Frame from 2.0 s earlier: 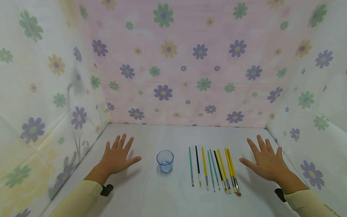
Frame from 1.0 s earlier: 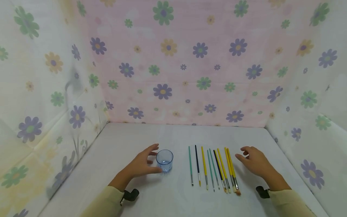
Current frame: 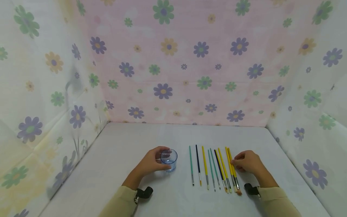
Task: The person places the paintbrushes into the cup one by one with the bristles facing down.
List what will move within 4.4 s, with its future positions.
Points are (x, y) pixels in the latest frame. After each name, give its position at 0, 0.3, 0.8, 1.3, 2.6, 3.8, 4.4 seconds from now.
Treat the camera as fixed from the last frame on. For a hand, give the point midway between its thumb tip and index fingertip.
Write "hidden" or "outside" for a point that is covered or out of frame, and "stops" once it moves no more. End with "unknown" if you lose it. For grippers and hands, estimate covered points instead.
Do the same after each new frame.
thick yellow paintbrush with brown bristles: (234, 171) (234, 171) (234, 171) (233, 171) (227, 168) (210, 141) (198, 136)
right hand: (230, 161) (229, 162) (229, 162) (229, 162) (223, 159) (209, 133) (197, 132)

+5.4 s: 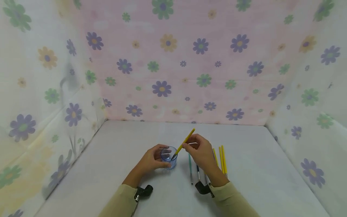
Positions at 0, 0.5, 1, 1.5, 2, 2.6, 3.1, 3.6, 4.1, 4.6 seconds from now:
right hand: (180, 142) (179, 144) (180, 143) (186, 141) (200, 137) (218, 133) (223, 138) (223, 146) (221, 152) (220, 154)

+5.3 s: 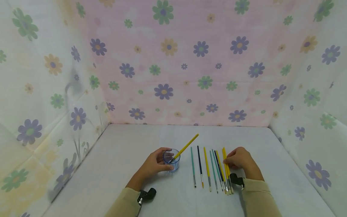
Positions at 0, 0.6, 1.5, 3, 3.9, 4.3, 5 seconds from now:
yellow paintbrush with pale flat bristles: (228, 170) (229, 170) (226, 164) (216, 142) (202, 138) (194, 143) (190, 143)
right hand: (223, 161) (223, 160) (220, 154) (215, 135) (202, 133) (193, 138) (190, 139)

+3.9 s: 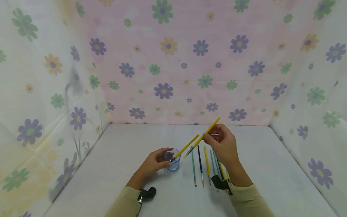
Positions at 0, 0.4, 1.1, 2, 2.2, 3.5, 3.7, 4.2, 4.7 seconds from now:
yellow paintbrush with pale flat bristles: (202, 137) (194, 142) (190, 143) (187, 145) stops
right hand: (202, 132) (193, 137) (190, 139) (186, 141) (184, 143) (191, 140) (194, 139) (203, 137) (213, 135)

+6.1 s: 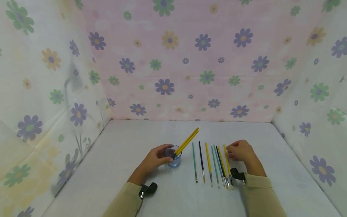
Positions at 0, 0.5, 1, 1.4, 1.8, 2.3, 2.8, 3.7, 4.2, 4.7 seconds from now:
slim yellow paintbrush: (228, 167) (228, 167) (228, 167) (228, 167) (228, 162) (225, 156) (223, 150) (220, 139) (217, 138) (215, 138)
right hand: (225, 148) (222, 151) (223, 157) (223, 158) (224, 153) (223, 145) (222, 138) (218, 133) (214, 133) (213, 132)

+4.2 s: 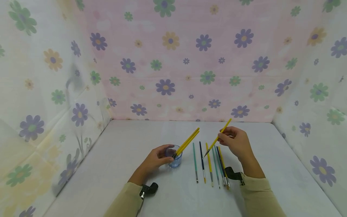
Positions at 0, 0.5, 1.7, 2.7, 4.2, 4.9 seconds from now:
slim yellow paintbrush: (217, 138) (216, 138) (202, 136) (187, 146) stops
right hand: (215, 133) (213, 132) (201, 133) (185, 143) (207, 145) (220, 148)

